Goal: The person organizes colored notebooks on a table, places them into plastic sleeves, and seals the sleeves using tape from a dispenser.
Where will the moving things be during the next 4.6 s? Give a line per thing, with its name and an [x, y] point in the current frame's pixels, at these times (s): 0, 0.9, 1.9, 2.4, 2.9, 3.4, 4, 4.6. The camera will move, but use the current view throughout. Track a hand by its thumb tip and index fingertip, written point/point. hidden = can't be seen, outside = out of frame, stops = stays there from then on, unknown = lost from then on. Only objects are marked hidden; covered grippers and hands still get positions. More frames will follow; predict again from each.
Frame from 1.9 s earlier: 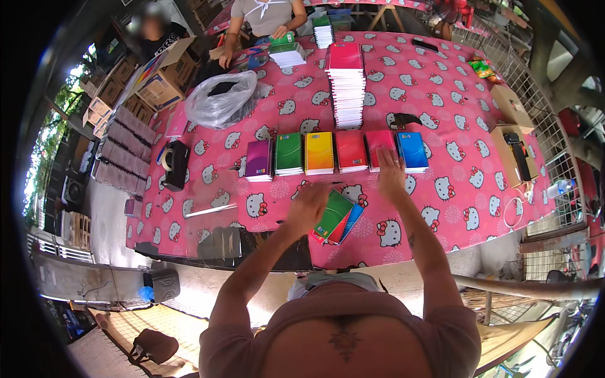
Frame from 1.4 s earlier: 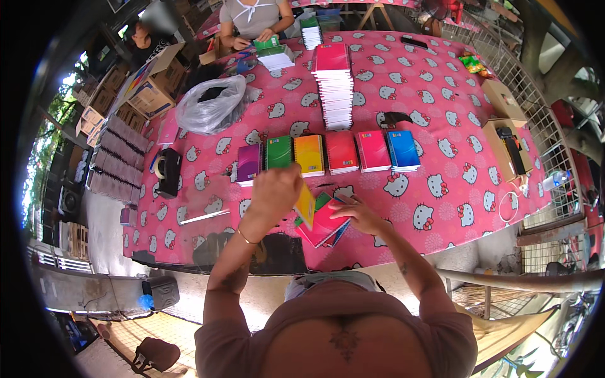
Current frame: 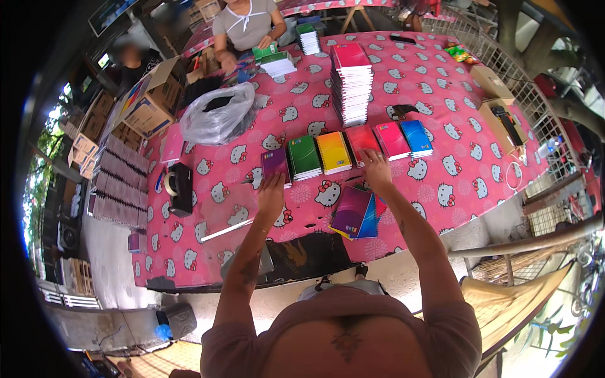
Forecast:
bundle of colored spiral notebooks: [354, 213] [363, 212] [291, 241] [232, 250] [228, 248] [221, 232] [236, 225] [235, 225]
clear plastic wrapping sheet: [234, 236] [234, 236] [234, 236] [234, 236] [234, 236] [234, 236] [234, 236] [234, 249]
red notebook: [362, 142] [367, 214] hidden hidden hidden hidden hidden hidden
purple notebook: [275, 163] [337, 215] hidden hidden hidden hidden hidden hidden
left hand: [280, 185]/[281, 172] [359, 187]/[349, 182] [283, 262]/[273, 240] [240, 264]/[221, 240] [229, 261]/[208, 230] [215, 232]/[207, 227] [223, 217]/[223, 229] [229, 266]/[228, 261]
right hand: [367, 165]/[363, 152] [375, 210]/[390, 201] [304, 223]/[302, 211] [233, 267]/[236, 234] [238, 261]/[236, 231] [256, 245]/[250, 209] [253, 219]/[255, 218] [260, 257]/[260, 252]

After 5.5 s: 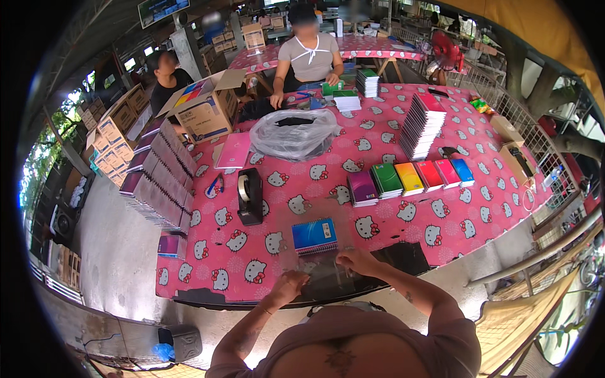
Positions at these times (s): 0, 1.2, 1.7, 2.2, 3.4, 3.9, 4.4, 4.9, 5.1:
clear plastic wrapping sheet: [321, 260] [314, 243] [314, 231] [318, 222] [317, 233] [313, 235] [314, 236] [313, 236] [319, 233]
left hand: [306, 283]/[305, 281] [284, 238]/[285, 238] [300, 210]/[301, 208] [310, 210]/[310, 205] [307, 248]/[301, 234] [247, 216]/[249, 213] [300, 229]/[298, 234] [315, 246]/[305, 243] [318, 247]/[321, 237]
right hand: [339, 265]/[340, 262] [347, 231]/[348, 222] [312, 264]/[307, 247] [316, 261]/[308, 247] [329, 245]/[324, 233] [332, 250]/[326, 236] [328, 251]/[322, 237] [313, 242]/[313, 227] [309, 212]/[312, 218]

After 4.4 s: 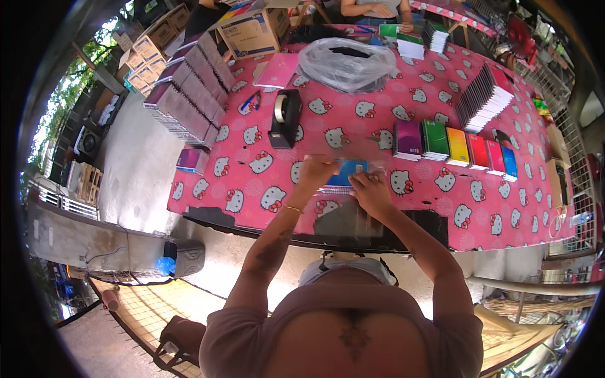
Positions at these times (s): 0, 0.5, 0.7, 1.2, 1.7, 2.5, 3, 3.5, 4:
left hand: [331, 164]/[327, 169] [341, 186]/[331, 180] [345, 189]/[351, 178] [278, 136]/[273, 130] [268, 144]/[267, 142] [339, 162]/[342, 160] [338, 162]/[337, 142] [335, 185]/[341, 171] [318, 148]/[313, 141]
right hand: [353, 195]/[352, 178] [341, 181]/[345, 165] [344, 148]/[345, 155] [357, 152]/[358, 140] [325, 178]/[328, 163] [355, 195]/[358, 168] [354, 162]/[352, 148] [351, 183]/[349, 173] [352, 168]/[358, 149]

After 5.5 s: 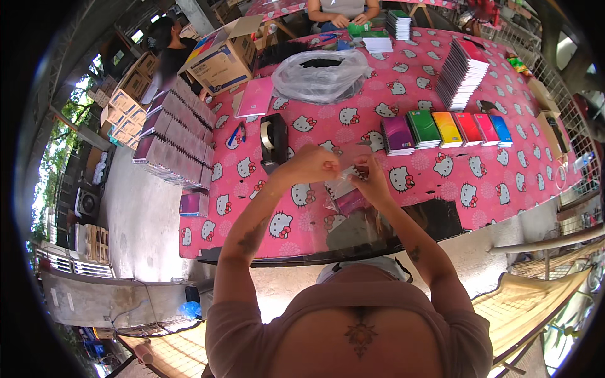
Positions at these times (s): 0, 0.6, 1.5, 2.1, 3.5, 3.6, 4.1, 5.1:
clear plastic wrapping sheet: [345, 187] [356, 185] [355, 191] [349, 202] [349, 190] [351, 190] [351, 196] [347, 195]
left hand: [337, 175]/[329, 169] [359, 186]/[345, 162] [290, 164]/[286, 159] [275, 161]/[277, 160] [334, 186]/[338, 180] [332, 187]/[336, 181] [358, 179]/[347, 149] [347, 196]/[346, 186]
right hand: [351, 177]/[358, 161] [368, 175]/[368, 172] [367, 174]/[363, 161] [336, 201]/[340, 191] [377, 187]/[371, 174] [384, 178]/[378, 167] [353, 198]/[350, 172] [357, 200]/[350, 185]

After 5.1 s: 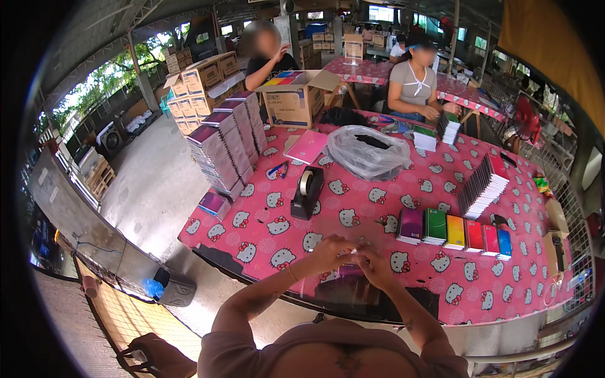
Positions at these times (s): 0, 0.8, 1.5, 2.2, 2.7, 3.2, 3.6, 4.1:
bundle of colored spiral notebooks: [351, 264] [347, 265] [350, 259] [353, 260] [349, 258] [212, 204] [206, 194] [215, 196]
clear plastic wrapping sheet: [352, 257] [351, 257] [351, 255] [354, 256] [350, 256] [212, 204] [206, 194] [215, 196]
left hand: [351, 258]/[354, 249] [346, 258]/[351, 248] [299, 199]/[297, 199] [353, 248]/[353, 240] [335, 262]/[336, 245] [205, 200]/[204, 210] [194, 194]/[198, 189] [428, 271]/[437, 253]
right hand: [358, 264]/[357, 250] [357, 265]/[362, 249] [358, 254]/[363, 242] [359, 254]/[367, 241] [364, 263]/[372, 249] [352, 260]/[355, 253] [370, 273]/[373, 268] [471, 266]/[483, 256]

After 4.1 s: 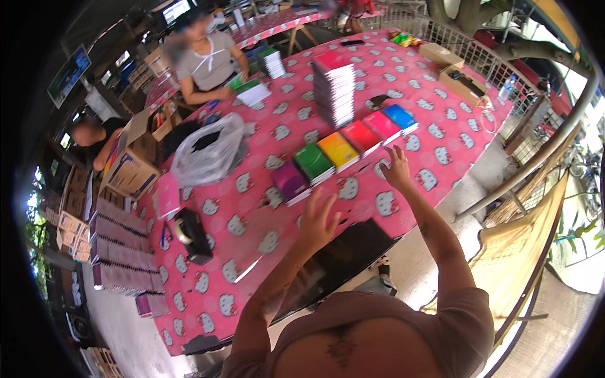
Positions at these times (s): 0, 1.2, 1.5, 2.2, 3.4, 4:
blue notebook: [400, 117] [410, 171] [405, 182] [410, 185] stops
red notebook: [361, 136] [386, 184] [392, 196] [394, 191] hidden hidden
red notebook: hidden hidden [367, 134] [376, 144] [402, 211] hidden
green notebook: [313, 162] hidden hidden [339, 143] [422, 160] [422, 160]
green notebook: hidden hidden hidden hidden [388, 128] [427, 155]
pink notebook: [382, 126] [382, 126] [382, 126] [382, 126] [382, 126] [385, 172]
yellow notebook: [337, 149] [337, 149] [337, 149] [337, 149] [337, 149] [351, 157]
left hand: [337, 213]/[329, 192] [400, 191]/[397, 177] [395, 196]/[386, 176] [343, 163]/[342, 155] [361, 190]/[360, 176] [350, 149]/[345, 142]
right hand: [383, 164]/[387, 147] [401, 184]/[399, 177] [393, 186]/[386, 176] [387, 166]/[379, 160] [403, 176]/[402, 157] [405, 162]/[400, 158]

